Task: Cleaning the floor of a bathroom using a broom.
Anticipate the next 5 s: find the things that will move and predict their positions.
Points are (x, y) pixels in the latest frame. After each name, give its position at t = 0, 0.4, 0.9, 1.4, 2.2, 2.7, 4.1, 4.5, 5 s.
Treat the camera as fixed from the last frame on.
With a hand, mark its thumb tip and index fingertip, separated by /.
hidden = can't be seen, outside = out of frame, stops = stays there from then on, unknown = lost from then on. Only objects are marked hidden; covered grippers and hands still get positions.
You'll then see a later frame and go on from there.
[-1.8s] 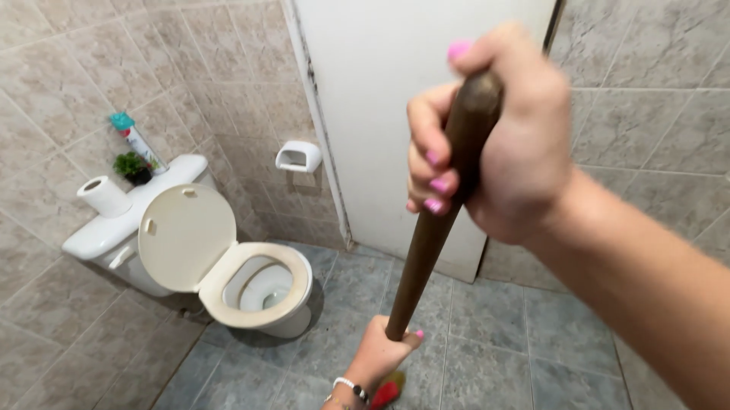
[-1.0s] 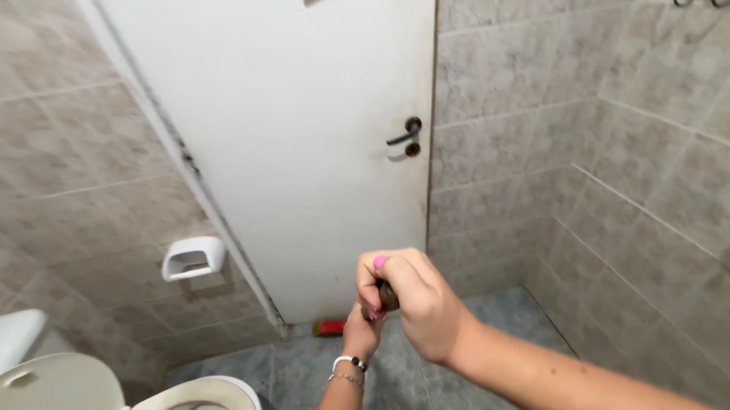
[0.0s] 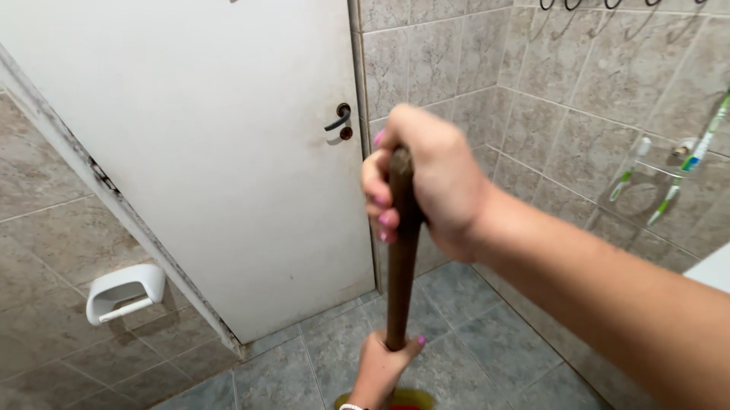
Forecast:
wooden-handled broom with red head: (400, 285) (531, 257) (606, 318) (646, 352) outside (572, 353) outside outside outside
left hand: (421, 341)/(405, 358) (509, 326)/(488, 338) (563, 355)/(544, 359) outside outside (480, 392)/(461, 407) outside outside outside
right hand: (378, 134)/(385, 174) outside/(710, 75) outside outside outside outside outside outside outside

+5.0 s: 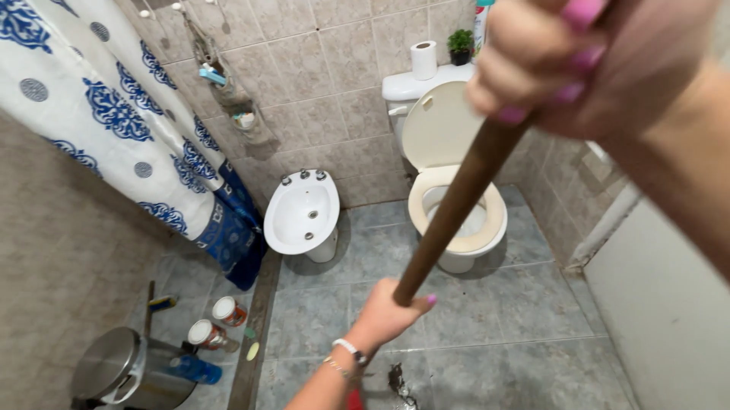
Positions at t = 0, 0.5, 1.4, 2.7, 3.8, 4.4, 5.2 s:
wooden-handled broom with red head: (445, 228) (365, 305) (410, 255) (427, 223) (388, 242) (388, 221) (378, 218)
left hand: (432, 301)/(412, 311) (360, 361)/(341, 373) (386, 296)/(374, 295) (435, 281)/(415, 293) (417, 270)/(409, 284) (423, 262)/(412, 276) (416, 251)/(403, 269)
right hand: outside/(614, 31) (413, 156)/(415, 230) (540, 115)/(494, 195) outside/(490, 101) (339, 187)/(364, 195) (335, 151)/(357, 165) (319, 144)/(339, 160)

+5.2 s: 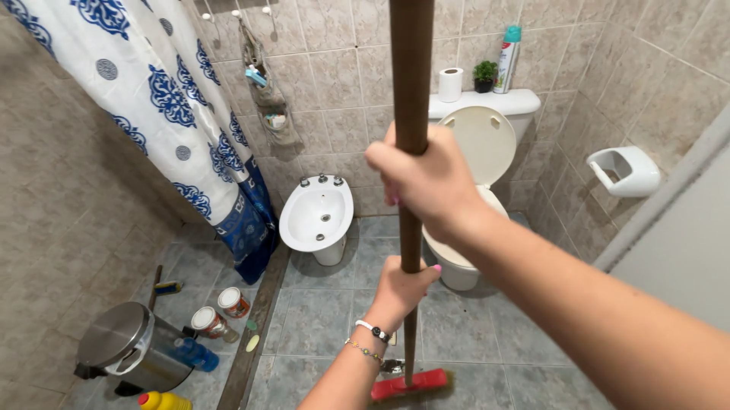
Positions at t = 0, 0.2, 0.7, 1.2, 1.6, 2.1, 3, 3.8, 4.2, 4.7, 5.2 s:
wooden-handled broom with red head: (409, 233) (408, 223) (592, 216) outside outside outside (350, 157) outside outside outside hidden
white door with dark lever handle: (684, 256) (684, 256) (684, 256) (684, 256) outside outside (583, 185) (708, 118) stops
left hand: (438, 270)/(425, 288) (439, 265)/(424, 280) (606, 282)/(573, 287) outside outside outside (357, 255)/(341, 266) outside outside outside outside
right hand: (370, 155)/(388, 172) (363, 135)/(387, 153) (639, 127)/(626, 118) outside outside outside (427, 263)/(440, 240) outside outside outside unknown

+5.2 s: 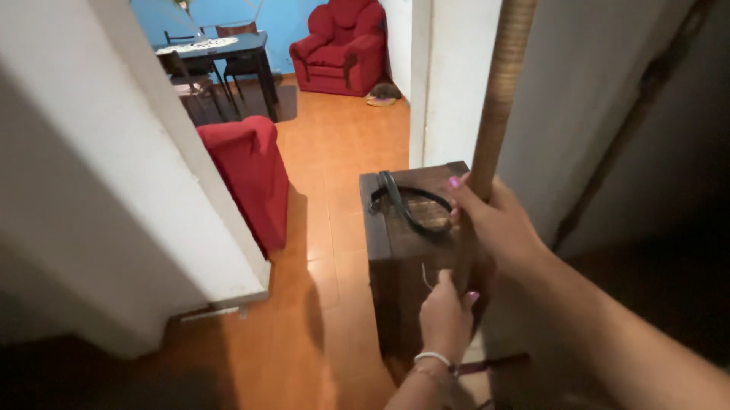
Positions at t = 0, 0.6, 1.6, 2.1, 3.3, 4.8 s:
wooden-handled broom with red head: (479, 199) (470, 187) (463, 167) (463, 167) hidden hidden
left hand: (474, 293)/(456, 282) (468, 220)/(459, 204) (424, 206)/(407, 188) (301, 281)/(258, 264) unknown
right hand: (452, 184)/(455, 199) (462, 183)/(464, 170) (458, 169)/(483, 140) (298, 244)/(308, 189) unknown

